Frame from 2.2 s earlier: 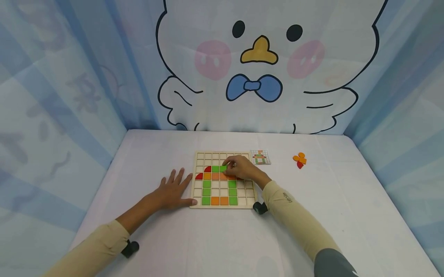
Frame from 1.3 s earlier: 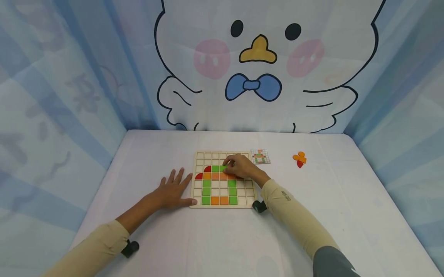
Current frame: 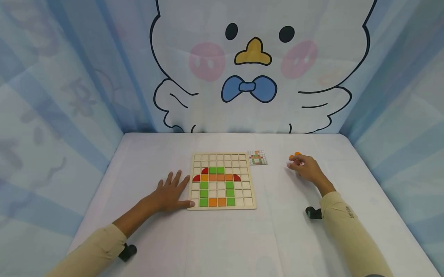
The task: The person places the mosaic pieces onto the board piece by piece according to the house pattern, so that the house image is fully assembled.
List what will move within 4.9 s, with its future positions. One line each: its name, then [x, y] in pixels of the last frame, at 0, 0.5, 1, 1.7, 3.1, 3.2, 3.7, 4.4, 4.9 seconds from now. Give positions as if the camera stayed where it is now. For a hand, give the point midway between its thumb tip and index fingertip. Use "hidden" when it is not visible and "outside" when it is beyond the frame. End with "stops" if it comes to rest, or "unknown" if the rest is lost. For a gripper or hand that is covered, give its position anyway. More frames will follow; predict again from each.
red quarter-circle tile: [296, 164] [296, 164] [296, 165] [297, 166] [287, 170] [286, 170] [276, 170] [246, 167] [231, 169]
right hand: [288, 163] [297, 164] [296, 165] [290, 169] [283, 173] [281, 173] [273, 171] [245, 167] [229, 169]

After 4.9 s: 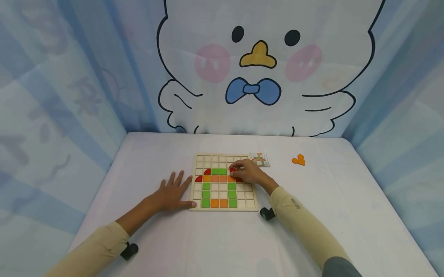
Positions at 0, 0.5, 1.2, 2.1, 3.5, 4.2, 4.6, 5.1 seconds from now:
orange square tile: [301, 162] [301, 162] [301, 162] [301, 162] [302, 162] [303, 164] [297, 165] [272, 162]
right hand: [231, 170] [233, 171] [232, 171] [245, 167] [302, 162] [300, 165] [293, 165] [272, 162]

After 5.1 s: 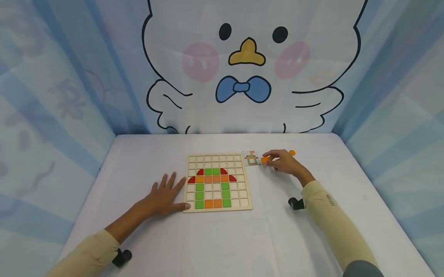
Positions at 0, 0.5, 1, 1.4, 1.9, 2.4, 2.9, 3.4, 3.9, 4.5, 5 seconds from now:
orange square tile: [264, 160] [244, 157] [225, 162] [218, 163] stops
right hand: [265, 160] [245, 157] [225, 162] [218, 163] [218, 163] [216, 163] [217, 164] [235, 160] [275, 159] [288, 157] [288, 157]

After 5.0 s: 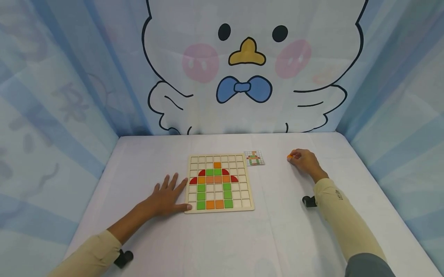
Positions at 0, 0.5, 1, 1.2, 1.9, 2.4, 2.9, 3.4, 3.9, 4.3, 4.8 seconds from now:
orange round tile: [289, 158] [290, 158] [289, 160] [284, 159] [248, 155] [226, 158] [218, 158] stops
right hand: [290, 157] [290, 158] [288, 160] [282, 159] [247, 155] [227, 159] [218, 158] [220, 158] [219, 158] [219, 158] [249, 150]

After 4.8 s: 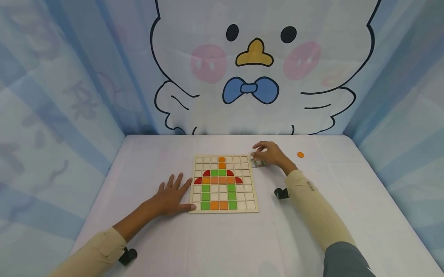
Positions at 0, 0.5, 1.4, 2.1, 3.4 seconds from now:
orange round tile: [300, 155] [300, 155] [301, 155] [285, 155] hidden
right hand: [254, 152] [299, 155] [301, 156] [283, 154] unknown

